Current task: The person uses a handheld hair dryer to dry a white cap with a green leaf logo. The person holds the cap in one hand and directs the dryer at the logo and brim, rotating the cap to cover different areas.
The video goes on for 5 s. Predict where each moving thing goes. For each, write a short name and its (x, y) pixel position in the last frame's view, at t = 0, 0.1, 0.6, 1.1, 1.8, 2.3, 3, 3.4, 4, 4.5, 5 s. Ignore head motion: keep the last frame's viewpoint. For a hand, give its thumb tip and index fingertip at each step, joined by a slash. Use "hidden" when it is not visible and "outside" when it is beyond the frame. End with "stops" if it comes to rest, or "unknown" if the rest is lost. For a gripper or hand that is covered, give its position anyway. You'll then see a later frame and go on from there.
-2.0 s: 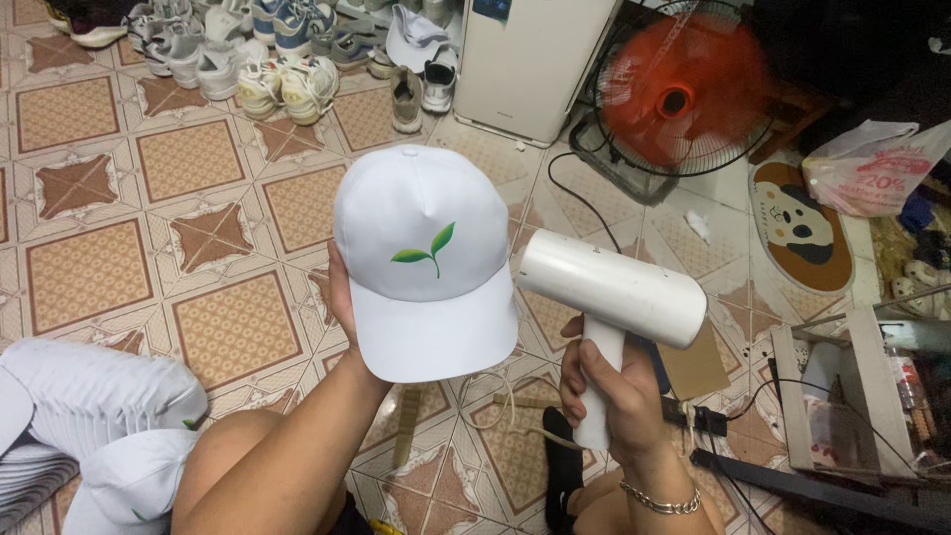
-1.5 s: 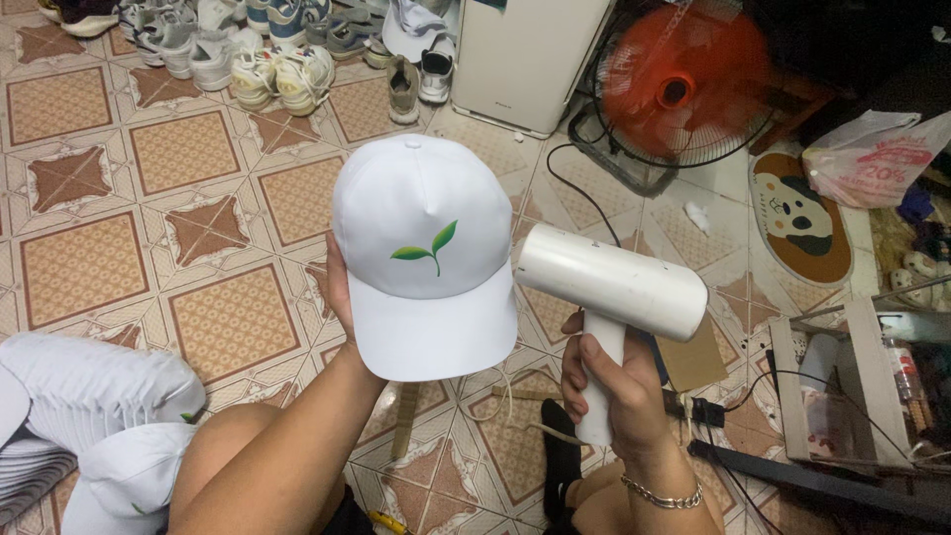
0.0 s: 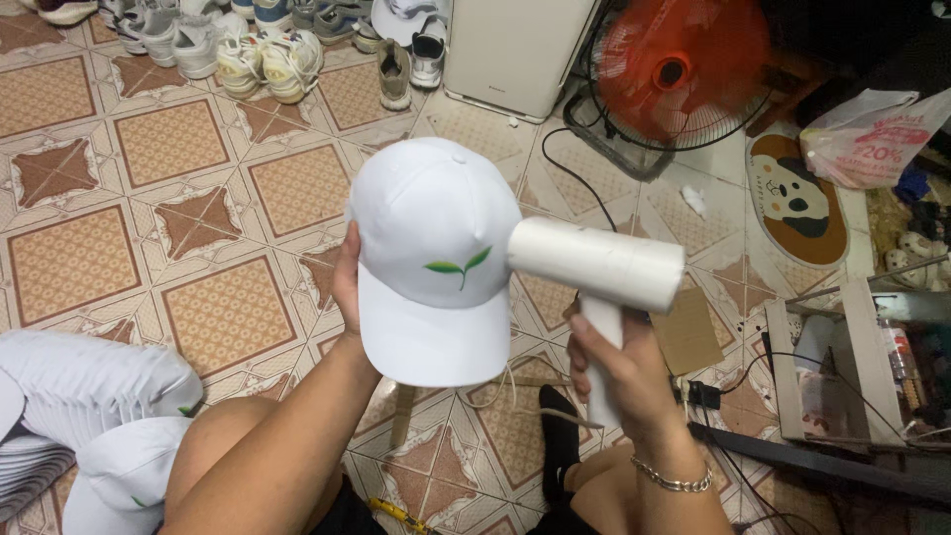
white cap with green leaf logo: (434, 259) (424, 251) (418, 247) (423, 245) (432, 251) (423, 247) (429, 242) (428, 241) (428, 243) (423, 238) (428, 232)
white handheld dryer (steamer): (597, 275) (571, 288) (545, 290) (562, 275) (573, 275) (579, 277) (520, 297) (522, 295) (533, 290) (537, 325) (520, 320)
left hand: (352, 227)/(405, 206) (343, 223)/(393, 201) (347, 227)/(397, 207) (350, 228)/(400, 207) (365, 227)/(411, 211) (376, 223)/(412, 212) (397, 237)/(367, 228) (394, 237)/(368, 232) (401, 237)/(369, 230) (390, 231)/(354, 227) (399, 236)/(354, 226)
right hand: (575, 320)/(575, 311) (553, 335)/(555, 328) (532, 336)/(536, 334) (538, 320)/(543, 327) (558, 316)/(557, 331) (556, 320)/(562, 322) (499, 345)/(507, 336) (499, 344)/(509, 339) (502, 337)/(514, 342) (521, 384)/(523, 363) (508, 381)/(510, 364)

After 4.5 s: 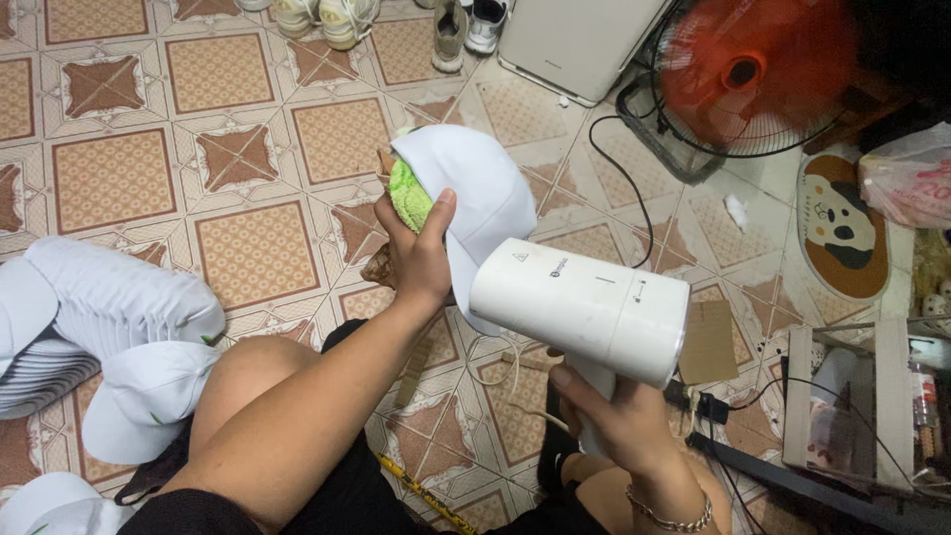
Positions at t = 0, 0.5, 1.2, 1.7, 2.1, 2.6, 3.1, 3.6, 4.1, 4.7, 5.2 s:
white cap with green leaf logo: (475, 208) (483, 203) (486, 200) (484, 215) (491, 203) (493, 204) (452, 193) (473, 215) (476, 225) stops
white handheld dryer (steamer): (582, 317) (565, 308) (558, 308) (621, 283) (569, 309) (561, 317) (623, 292) (739, 280) (762, 287) (731, 270) (699, 273)
left hand: (446, 196)/(406, 186) (455, 202)/(407, 185) (461, 206)/(406, 183) (456, 205)/(408, 184) (462, 205)/(405, 184) (464, 208)/(411, 186) (399, 181)/(445, 163) (399, 184)/(441, 168) (402, 189)/(445, 173) stops
right hand: (558, 373)/(561, 351) (544, 367)/(547, 350) (540, 365)/(544, 349) (583, 329)/(595, 312) (556, 369)/(562, 348) (547, 376)/(550, 356) (590, 345)/(598, 325) (736, 347)/(688, 346) (756, 363)/(709, 365) (732, 341)/(691, 347) (708, 327)/(678, 335)

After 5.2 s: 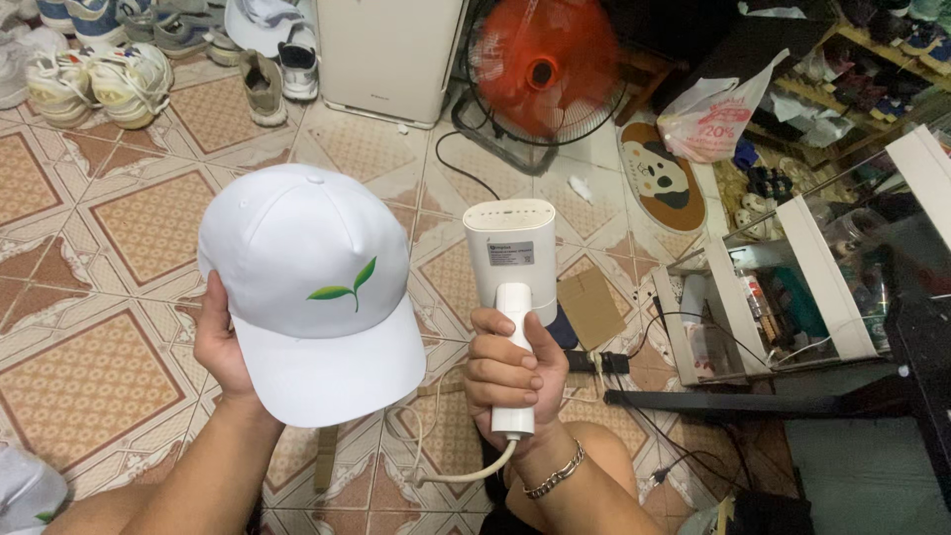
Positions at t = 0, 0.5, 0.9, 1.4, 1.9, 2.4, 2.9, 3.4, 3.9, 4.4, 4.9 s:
white cap with green leaf logo: (312, 290) (313, 292) (312, 293) (311, 293) (313, 296) (312, 296) (306, 287) (282, 282) (296, 286) (308, 286) (312, 278)
white handheld dryer (steamer): (513, 270) (511, 275) (508, 274) (505, 274) (504, 276) (503, 277) (502, 277) (425, 321) (416, 314) (427, 301) (425, 305)
left hand: (211, 278)/(260, 245) (215, 279)/(261, 243) (215, 279)/(262, 246) (214, 280)/(261, 245) (215, 281)/(262, 247) (215, 281)/(260, 248) (213, 273)/(264, 242) (220, 276)/(277, 250) (247, 282)/(248, 267) (274, 288)/(248, 280) (288, 287)/(246, 280)
right hand: (534, 315)/(514, 331) (536, 317)/(511, 335) (536, 316)/(508, 336) (533, 317)/(507, 340) (531, 319)/(504, 339) (529, 324)/(505, 347) (483, 338)/(461, 338) (404, 372)/(404, 366) (395, 369)/(397, 358) (403, 356)/(415, 368) (403, 361)/(418, 367)

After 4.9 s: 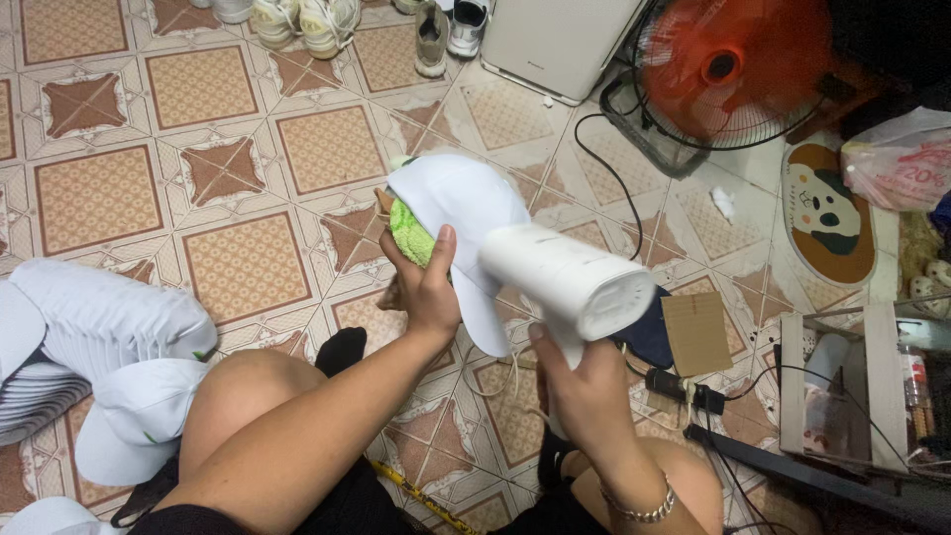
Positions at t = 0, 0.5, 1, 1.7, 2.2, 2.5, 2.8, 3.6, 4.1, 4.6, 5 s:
white cap with green leaf logo: (464, 229) (476, 219) (488, 223) (497, 217) (499, 216) (501, 218) (500, 222) (462, 247) (455, 249) (442, 234) (426, 214)
white handheld dryer (steamer): (568, 284) (559, 302) (586, 295) (562, 317) (567, 312) (568, 311) (565, 313) (613, 298) (558, 305) (531, 313) (541, 310)
left hand: (445, 231)/(408, 216) (455, 230)/(412, 203) (474, 241)/(412, 192) (479, 248)/(422, 185) (481, 251)/(423, 187) (482, 252)/(424, 186) (482, 251)/(424, 186) (420, 220)/(413, 203) (419, 224)/(424, 211) (398, 225)/(439, 210) (374, 233)/(425, 207)
right hand: (535, 331)/(543, 340) (545, 361)/(552, 348) (566, 350)/(574, 335) (571, 377)/(559, 349) (553, 366)/(563, 348) (553, 365)/(559, 346) (553, 363)/(558, 340) (572, 342)/(577, 327) (536, 357)/(542, 334) (518, 367)/(520, 339) (509, 359)/(507, 338)

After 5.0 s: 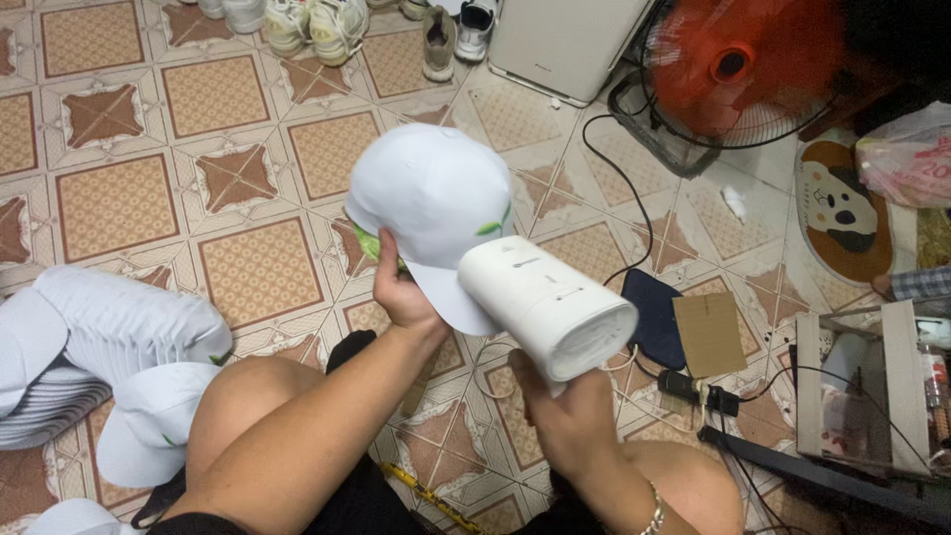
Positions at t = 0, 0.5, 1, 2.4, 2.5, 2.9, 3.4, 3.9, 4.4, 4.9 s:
white cap with green leaf logo: (431, 213) (425, 216) (426, 214) (424, 210) (425, 207) (425, 205) (434, 199) (449, 206) (431, 208) (247, 183)
white handheld dryer (steamer): (547, 308) (536, 307) (521, 315) (537, 307) (521, 316) (524, 313) (679, 292) (678, 291) (600, 265) (461, 284)
left hand: (379, 232)/(430, 205) (381, 242)/(421, 210) (382, 241)/(425, 210) (376, 233)/(424, 203) (378, 233)/(425, 204) (376, 230)/(428, 202) (350, 193)/(397, 170) (362, 188)/(409, 172) (352, 194)/(403, 180) (157, 212)/(211, 161)
right hand: (515, 357)/(513, 336) (495, 356)/(493, 362) (491, 365)/(485, 366) (499, 358)/(498, 364) (492, 365)/(488, 354) (497, 369)/(497, 358) (630, 345)/(616, 352) (669, 374)/(640, 373) (545, 350)/(536, 341) (365, 374)/(378, 339)

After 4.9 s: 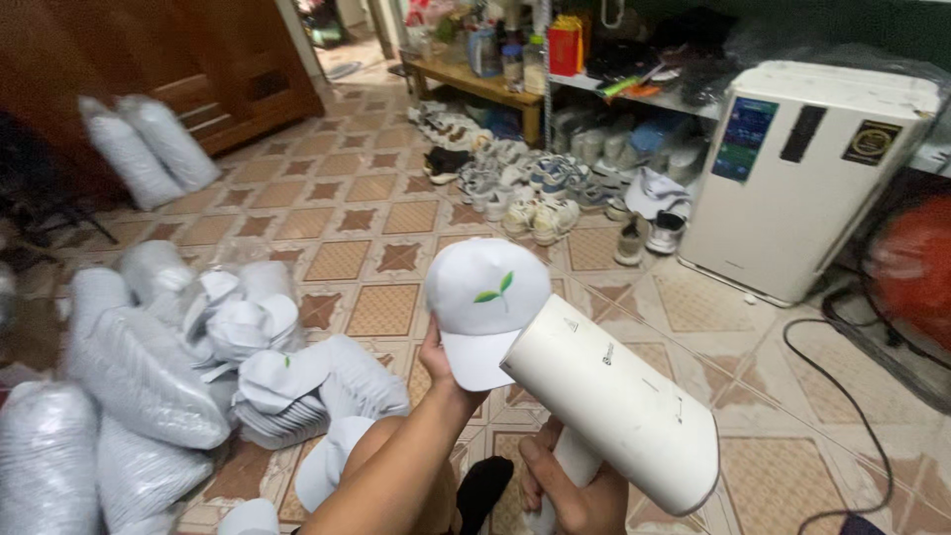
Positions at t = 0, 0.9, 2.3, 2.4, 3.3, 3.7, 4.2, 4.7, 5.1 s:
white cap with green leaf logo: (486, 306) (398, 330) (404, 385) (404, 391) (388, 408) (391, 407) (396, 401) (391, 384) (405, 382)
white handheld dryer (steamer): (612, 404) (534, 398) (538, 392) (542, 392) (531, 400) (530, 406) (532, 408) (498, 443) (497, 450)
left hand: (436, 310)/(472, 289) (328, 332)/(359, 310) (339, 370)/(375, 350) (338, 371)/(376, 351) (325, 389)/(369, 369) (331, 395)/(371, 377) (323, 388)/(372, 365) (345, 381)/(356, 360) (366, 386)/(359, 365)
right hand: (526, 444)/(541, 424) (495, 458)/(516, 456) (501, 454)/(522, 470) (505, 453)/(521, 461) (497, 465)/(517, 468) (498, 470)/(517, 466) (500, 467)/(520, 467) (482, 506)/(485, 467) (473, 512)/(481, 471)

